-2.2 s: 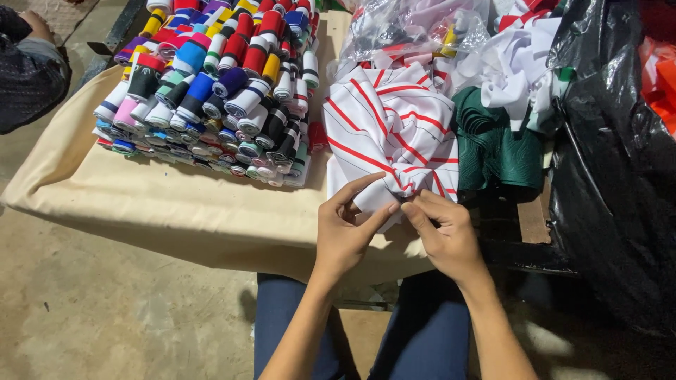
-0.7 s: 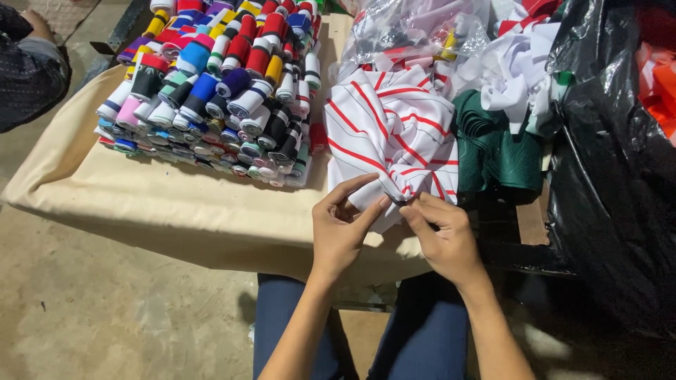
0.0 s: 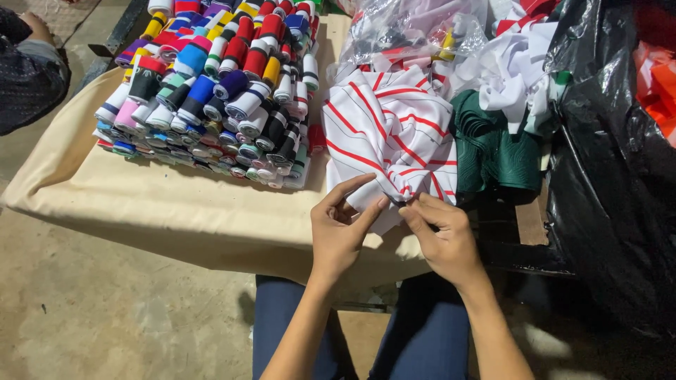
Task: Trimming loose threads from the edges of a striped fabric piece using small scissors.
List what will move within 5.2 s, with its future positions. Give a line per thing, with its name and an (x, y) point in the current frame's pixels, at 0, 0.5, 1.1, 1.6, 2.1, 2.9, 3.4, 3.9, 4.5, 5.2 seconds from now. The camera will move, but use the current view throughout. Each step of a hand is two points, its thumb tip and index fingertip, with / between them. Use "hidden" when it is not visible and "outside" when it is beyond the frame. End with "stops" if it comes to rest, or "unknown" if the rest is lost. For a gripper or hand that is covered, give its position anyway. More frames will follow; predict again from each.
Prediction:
white fabric piece with red stripes: (388, 150) (387, 150) (387, 152) (385, 152) (383, 150) (392, 143) (407, 155) (399, 162) (393, 155) (386, 157)
small black thread scissors: (401, 204) (401, 202) (405, 201) (418, 192) (431, 181) (435, 170) hidden hidden (428, 162) (423, 169)
left hand: (385, 203)/(369, 177) (385, 204)/(370, 178) (379, 196)/(375, 180) (363, 188)/(343, 164) (359, 183)/(333, 160) (382, 167)/(379, 146) (365, 160)/(345, 159) (351, 162)/(321, 163) (389, 174)/(371, 163) (379, 183)/(348, 147)
right hand: (405, 208)/(393, 218) (405, 208)/(392, 216) (406, 207)/(393, 209) (404, 208)/(396, 229) (410, 170)/(402, 189) (402, 168)/(409, 186) (466, 147)/(465, 168) (455, 159)/(452, 174) (409, 173)/(398, 170) (392, 186)/(397, 181)

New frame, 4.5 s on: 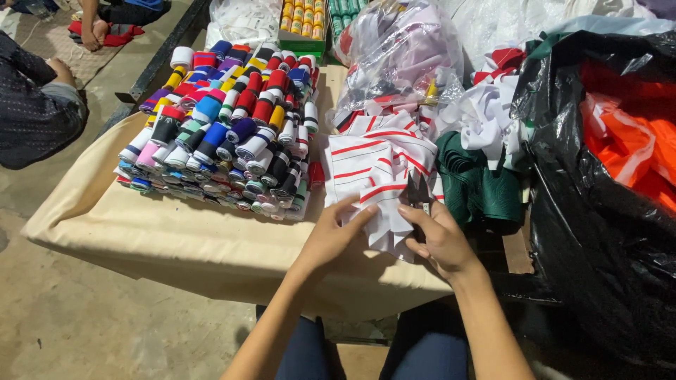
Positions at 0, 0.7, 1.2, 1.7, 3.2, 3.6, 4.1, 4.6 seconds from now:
small black thread scissors: (416, 196) (413, 202) (418, 201) (415, 205) (384, 225) (384, 229) stops
left hand: (381, 207)/(366, 197) (372, 216)/(344, 183) (360, 223)/(377, 185) (366, 216)/(352, 203) (370, 223)/(376, 196) (369, 234)/(380, 203) (373, 239)/(385, 210) (373, 238)/(385, 208)
right hand: (400, 206)/(390, 203) (385, 218)/(390, 213) (378, 213)/(384, 211) (385, 216)/(391, 211) (395, 230)/(380, 220) (396, 232)/(380, 226) (388, 234)/(374, 239) (387, 235)/(376, 238)

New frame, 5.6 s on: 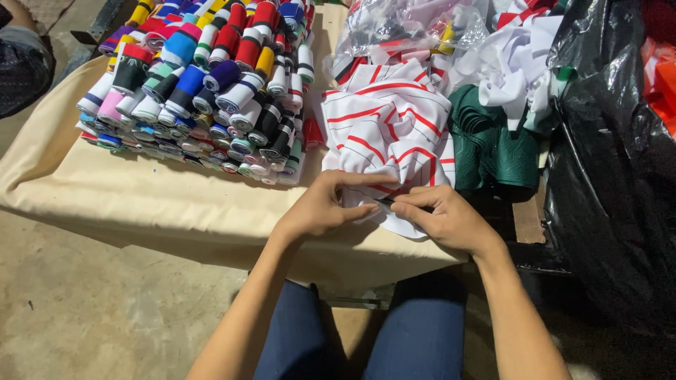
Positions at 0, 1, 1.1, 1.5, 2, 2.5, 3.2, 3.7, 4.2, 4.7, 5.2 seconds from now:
white fabric piece with red stripes: (386, 148) (387, 147) (386, 147) (387, 146) (387, 146) (386, 148) (381, 144) (388, 140) (380, 151) (381, 133) (374, 140)
small black thread scissors: (388, 202) (386, 202) (386, 202) (386, 202) (386, 202) (391, 195) (418, 141) (425, 146) (425, 114) (426, 81) (410, 88)
left hand: (380, 209)/(395, 176) (383, 208)/(398, 172) (383, 208)/(398, 172) (384, 211)/(401, 175) (384, 214)/(399, 177) (377, 197)/(392, 156) (373, 168)/(340, 124) (377, 148)/(373, 153) (353, 168)/(362, 191) (363, 141)/(349, 159) (344, 157)/(352, 161)
right hand: (395, 206)/(385, 210) (392, 205)/(378, 208) (392, 205)/(379, 210) (393, 206)/(379, 206) (393, 207)/(379, 206) (400, 201)/(383, 190) (392, 140)/(400, 136) (405, 145)/(407, 149) (395, 106)/(392, 93) (417, 87)/(439, 49) (396, 78)/(384, 86)

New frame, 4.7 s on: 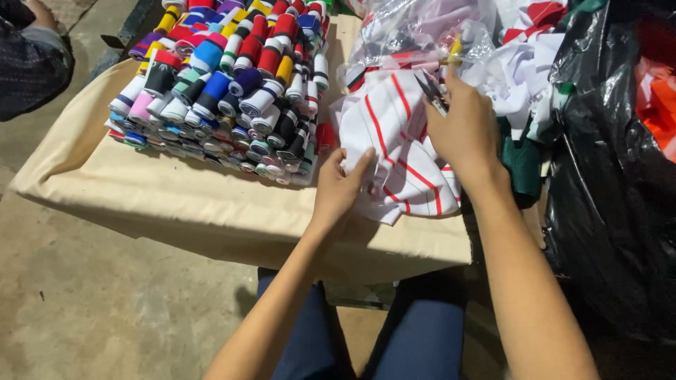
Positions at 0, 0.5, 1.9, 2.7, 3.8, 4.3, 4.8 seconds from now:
small black thread scissors: (434, 95) (419, 101) (393, 192) (395, 186) (396, 177) stops
left hand: (374, 149)/(360, 166) (355, 164)/(362, 168) (380, 163)/(375, 150) (381, 167)/(366, 142) (383, 181)/(371, 146) stops
right hand: (426, 100)/(447, 65) (407, 91)/(395, 98) (393, 167)/(383, 206) (398, 166)/(389, 205) (402, 175)/(394, 204) (400, 174)/(399, 206) (397, 177)/(398, 209)

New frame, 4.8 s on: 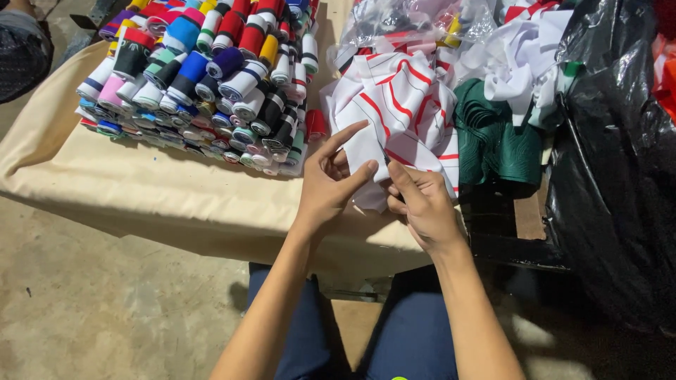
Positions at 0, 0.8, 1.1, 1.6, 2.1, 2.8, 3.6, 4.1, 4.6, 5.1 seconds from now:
left hand: (373, 166)/(360, 126) (373, 167)/(359, 126) (374, 158)/(359, 125) (376, 159)/(363, 130) (375, 160)/(360, 127) (379, 165)/(362, 127) (387, 168)/(369, 123) (382, 174)/(364, 130) stops
right hand: (391, 162)/(392, 196) (391, 163)/(390, 197) (392, 159)/(389, 199) (390, 163)/(391, 197) (388, 165)/(381, 191) (388, 167)/(379, 189) (391, 163)/(385, 195) stops

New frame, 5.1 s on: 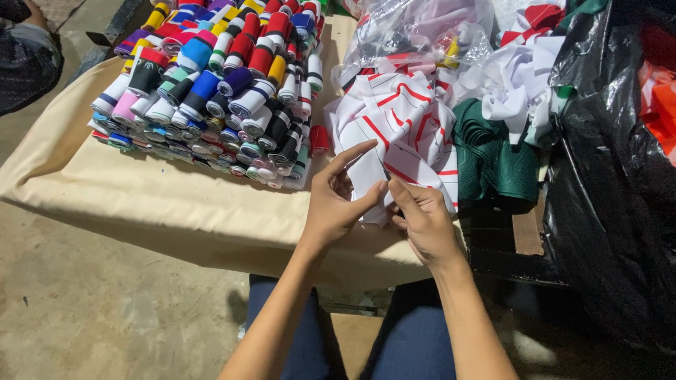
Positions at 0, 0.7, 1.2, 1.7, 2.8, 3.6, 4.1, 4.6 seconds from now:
left hand: (385, 187)/(370, 142) (374, 170)/(367, 142) (374, 177)/(361, 145) (375, 175)/(363, 140) (380, 182)/(366, 143) (378, 185)/(363, 146) (381, 184)/(367, 145) (384, 183)/(369, 143)

